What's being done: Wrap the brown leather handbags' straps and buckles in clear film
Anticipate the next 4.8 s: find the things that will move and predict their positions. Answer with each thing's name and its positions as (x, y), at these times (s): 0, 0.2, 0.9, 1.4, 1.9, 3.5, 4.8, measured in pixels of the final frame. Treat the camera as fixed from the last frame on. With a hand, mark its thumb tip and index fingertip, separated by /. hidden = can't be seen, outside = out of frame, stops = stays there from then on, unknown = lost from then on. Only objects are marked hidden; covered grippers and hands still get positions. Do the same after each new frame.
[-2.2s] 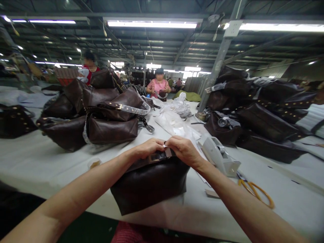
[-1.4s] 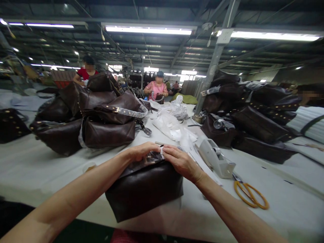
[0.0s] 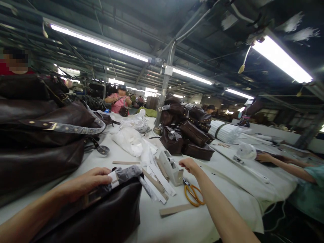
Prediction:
dark brown leather handbag: (99, 213) (90, 222) outside outside stops
piece of clear tape: (179, 165) (183, 180) (127, 192) (110, 189) (111, 182) hidden hidden
left hand: (114, 178)/(115, 180) (114, 178)/(114, 180) (110, 187)/(108, 189) (110, 188)/(107, 192) (113, 182)/(107, 187) (114, 178)/(111, 183) (106, 171)/(108, 173)
right hand: (178, 163)/(179, 164) (182, 174)/(184, 176) (131, 190)/(132, 194) (107, 186)/(113, 195) (109, 182)/(113, 193) (110, 187)/(115, 193) (120, 208)/(112, 208)

